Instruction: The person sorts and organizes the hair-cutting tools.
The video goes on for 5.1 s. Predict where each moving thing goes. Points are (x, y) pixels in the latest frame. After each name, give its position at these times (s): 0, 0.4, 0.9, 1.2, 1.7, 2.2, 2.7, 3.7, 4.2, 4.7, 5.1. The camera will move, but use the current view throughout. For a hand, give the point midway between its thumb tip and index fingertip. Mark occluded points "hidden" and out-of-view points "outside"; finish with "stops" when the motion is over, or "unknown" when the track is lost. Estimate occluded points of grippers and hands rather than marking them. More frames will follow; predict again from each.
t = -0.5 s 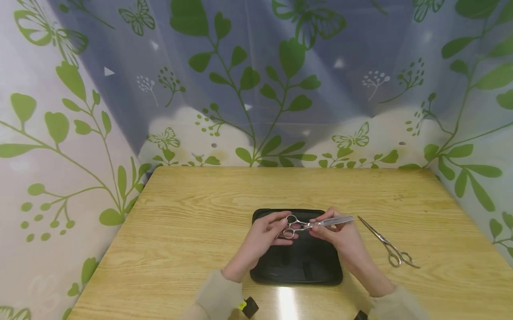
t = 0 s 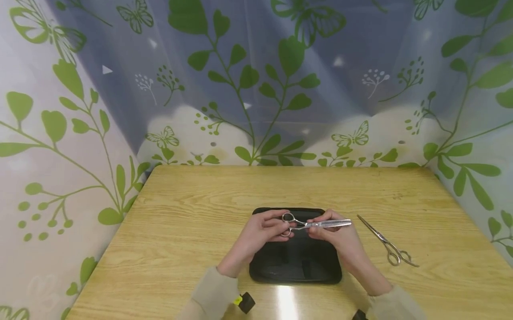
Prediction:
silver thinning shears: (311, 225) (295, 218) (258, 225) (247, 246) (250, 252) (253, 252) (263, 255) (273, 254) (277, 255) stops
left hand: (287, 215) (274, 208) (240, 216) (230, 231) (232, 237) (236, 242) (240, 250) (248, 250) (253, 250) stops
right hand: (309, 222) (311, 221) (324, 228) (320, 235) (317, 243) stops

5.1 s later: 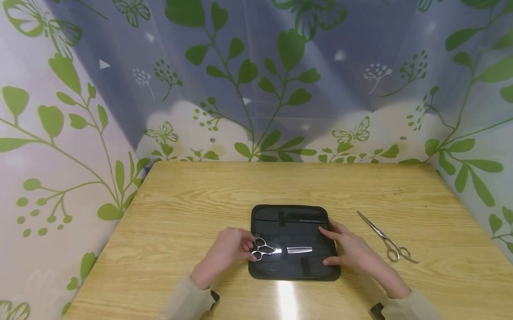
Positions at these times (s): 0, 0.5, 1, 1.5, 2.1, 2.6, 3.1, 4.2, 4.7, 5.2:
silver thinning shears: (280, 251) (288, 250) stops
silver pointed hair-cutting scissors: (385, 237) (385, 237) (385, 237) (385, 237) (385, 237) (385, 237) (383, 237) (365, 226) (311, 230) (298, 240)
left hand: (256, 247) (263, 247) (267, 246) (269, 246) (266, 246) (266, 246) (266, 246) (268, 238) (280, 220) (284, 229)

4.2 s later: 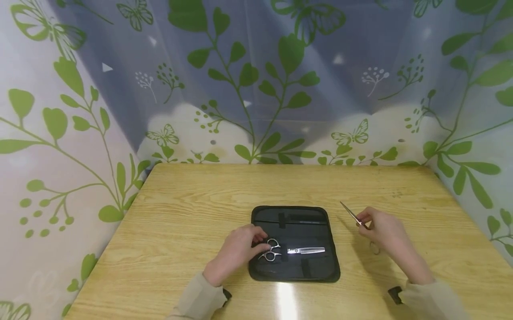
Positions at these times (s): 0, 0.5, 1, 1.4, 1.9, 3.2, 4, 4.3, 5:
silver pointed hair-cutting scissors: (365, 227) (311, 230) (298, 241) (299, 230) (297, 225) (338, 235) (347, 264) (345, 266) (328, 268)
left hand: (268, 239) (280, 221) (284, 230) (274, 221) (272, 217) (271, 230) (265, 250) stops
right hand: (353, 222) (310, 229) (297, 239) (304, 215) (311, 217) (349, 231) (360, 254) (356, 257) (342, 263)

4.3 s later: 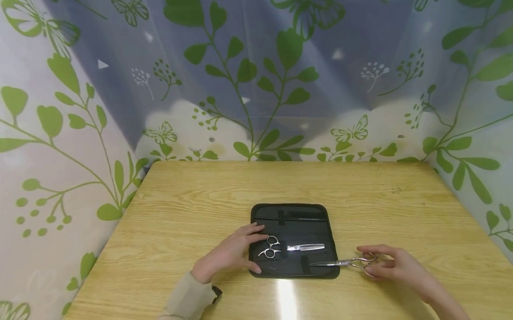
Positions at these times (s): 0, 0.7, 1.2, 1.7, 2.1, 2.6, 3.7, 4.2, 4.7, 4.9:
silver pointed hair-cutting scissors: (345, 263) (328, 265) (317, 265) (316, 265) (314, 264) (312, 263) (299, 264) stops
right hand: (356, 254) (341, 259) (331, 260) (335, 260) (333, 259) (331, 257) (316, 256) stops

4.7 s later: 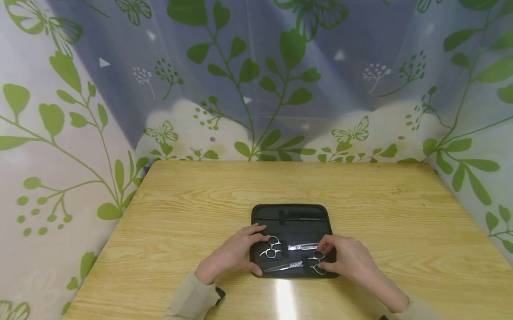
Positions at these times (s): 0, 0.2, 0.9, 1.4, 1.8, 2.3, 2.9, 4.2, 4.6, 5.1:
black zippered tool case: (293, 241) (293, 241) (294, 241) (294, 241) (294, 241) (292, 237) (288, 216) (288, 225) stops
left hand: (265, 250) (265, 250) (266, 248) (248, 213) (252, 215) (255, 211) (253, 195) (257, 220) stops
right hand: (316, 254) (315, 255) (315, 250) (328, 217) (322, 218) (320, 212) (317, 196) (318, 221) (312, 224) (282, 224)

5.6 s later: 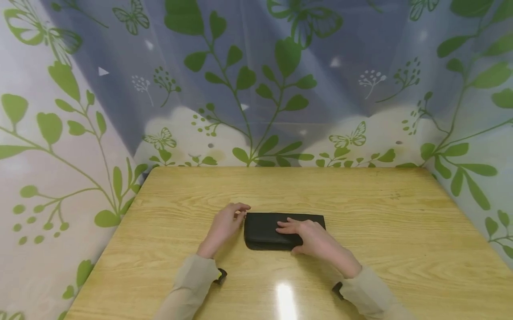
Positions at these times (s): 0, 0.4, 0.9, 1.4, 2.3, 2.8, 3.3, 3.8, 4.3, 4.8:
left hand: (248, 209) (247, 211) (248, 211) (244, 214) (242, 218) (242, 220) (244, 220) (243, 221) (242, 229) (243, 234)

